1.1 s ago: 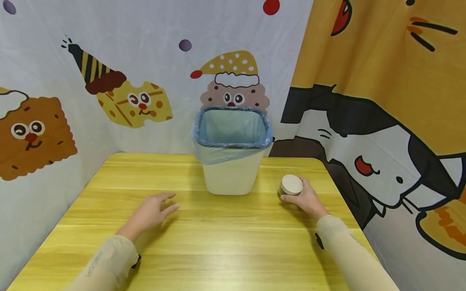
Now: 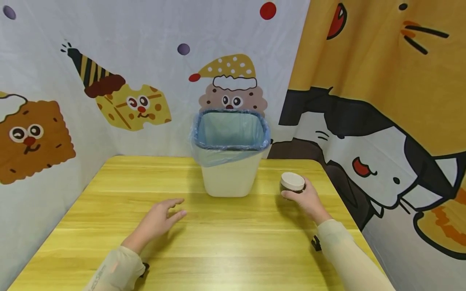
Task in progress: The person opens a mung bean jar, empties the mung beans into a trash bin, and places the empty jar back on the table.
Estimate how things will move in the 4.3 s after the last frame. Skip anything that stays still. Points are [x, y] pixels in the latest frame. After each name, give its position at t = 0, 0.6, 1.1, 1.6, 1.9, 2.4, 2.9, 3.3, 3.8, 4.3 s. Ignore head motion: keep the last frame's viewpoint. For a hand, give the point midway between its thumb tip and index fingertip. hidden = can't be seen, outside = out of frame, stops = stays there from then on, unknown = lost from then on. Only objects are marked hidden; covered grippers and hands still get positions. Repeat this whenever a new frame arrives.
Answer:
small clear mung bean jar: [291, 186] [300, 183] [300, 184] [292, 191] [286, 194] [275, 202] [267, 205] [253, 210] [244, 215] [242, 219]
round white jar lid: [293, 180] [301, 171] [302, 172] [294, 177] [287, 180] [276, 188] [266, 191] [251, 196] [242, 202] [239, 206]
left hand: [185, 206] [187, 205] [187, 203] [189, 205] [192, 205] [200, 207] [206, 210] [215, 210] [229, 206] [234, 205]
right hand: [291, 184] [300, 177] [304, 176] [296, 181] [289, 184] [277, 193] [267, 198] [253, 205] [243, 212] [241, 215]

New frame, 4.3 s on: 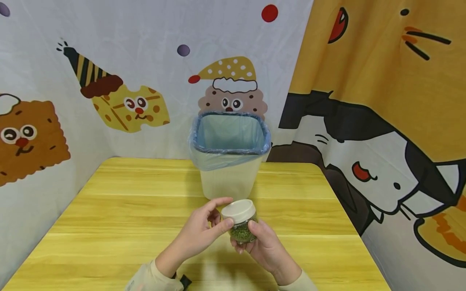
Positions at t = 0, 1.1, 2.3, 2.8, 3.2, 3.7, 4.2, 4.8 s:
small clear mung bean jar: [242, 225] [239, 231] [241, 231] [244, 226] [246, 227] [247, 234] [247, 235] [246, 230]
round white jar lid: [239, 211] [235, 218] [237, 218] stops
left hand: [234, 211] [243, 212] [248, 213] [247, 212] [247, 209] [249, 219] stops
right hand: [241, 221] [236, 230] [235, 230] [235, 224] [241, 225] [248, 230] [247, 232] [241, 229]

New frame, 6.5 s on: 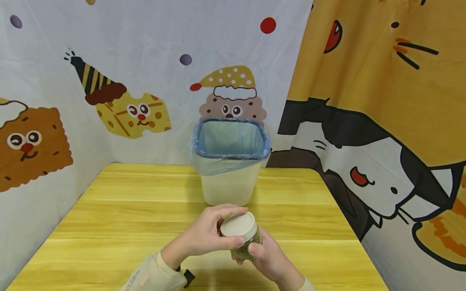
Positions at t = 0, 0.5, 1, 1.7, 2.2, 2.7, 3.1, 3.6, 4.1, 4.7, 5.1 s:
small clear mung bean jar: [244, 239] [245, 238] [244, 240] [244, 234] [246, 236] [246, 236] [246, 230] [246, 230] [246, 235] [246, 230] [248, 229]
round white jar lid: [239, 226] [241, 224] [240, 226] [239, 221] [241, 221] [241, 221] [241, 219] [240, 219] [241, 222] [240, 218] [243, 216]
left hand: [247, 226] [249, 224] [248, 227] [247, 220] [247, 221] [247, 220] [247, 217] [248, 218] [248, 221] [248, 217] [247, 216]
right hand: [240, 238] [243, 235] [243, 238] [240, 233] [244, 231] [243, 233] [241, 230] [240, 231] [243, 234] [240, 230] [243, 227]

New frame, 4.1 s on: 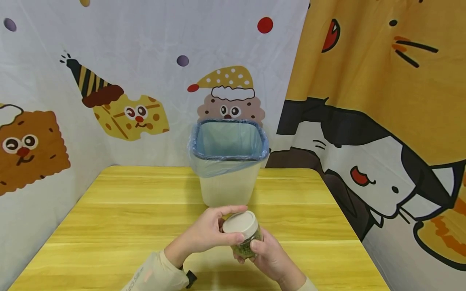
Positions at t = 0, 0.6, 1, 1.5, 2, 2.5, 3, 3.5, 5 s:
small clear mung bean jar: [245, 238] [245, 232] [247, 231] [249, 231] [246, 231] [246, 230] [249, 230] [261, 226] [283, 224]
round white jar lid: [240, 224] [239, 220] [242, 218] [245, 216] [242, 219] [241, 219] [226, 208] [197, 209] [163, 217]
left hand: [247, 223] [246, 219] [246, 218] [245, 216] [245, 219] [245, 219] [232, 209] [203, 208] [163, 218]
right hand: [242, 236] [239, 232] [242, 229] [245, 226] [242, 227] [242, 228] [246, 228] [258, 226] [280, 223]

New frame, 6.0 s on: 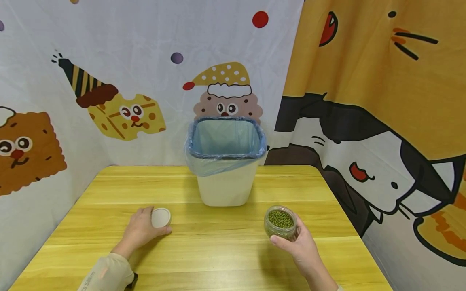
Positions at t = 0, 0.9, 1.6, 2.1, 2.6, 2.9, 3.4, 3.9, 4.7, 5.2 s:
small clear mung bean jar: [280, 224] [281, 224] [284, 222] [297, 192] [285, 121] [263, 115] [254, 115] [249, 113] [250, 107] [250, 107]
left hand: [162, 219] [168, 198] [212, 164] [220, 164] [219, 165] stops
right hand: [277, 223] [278, 223] [281, 222] [293, 190] [282, 121] [262, 116] [253, 115] [249, 113] [250, 107] [249, 107]

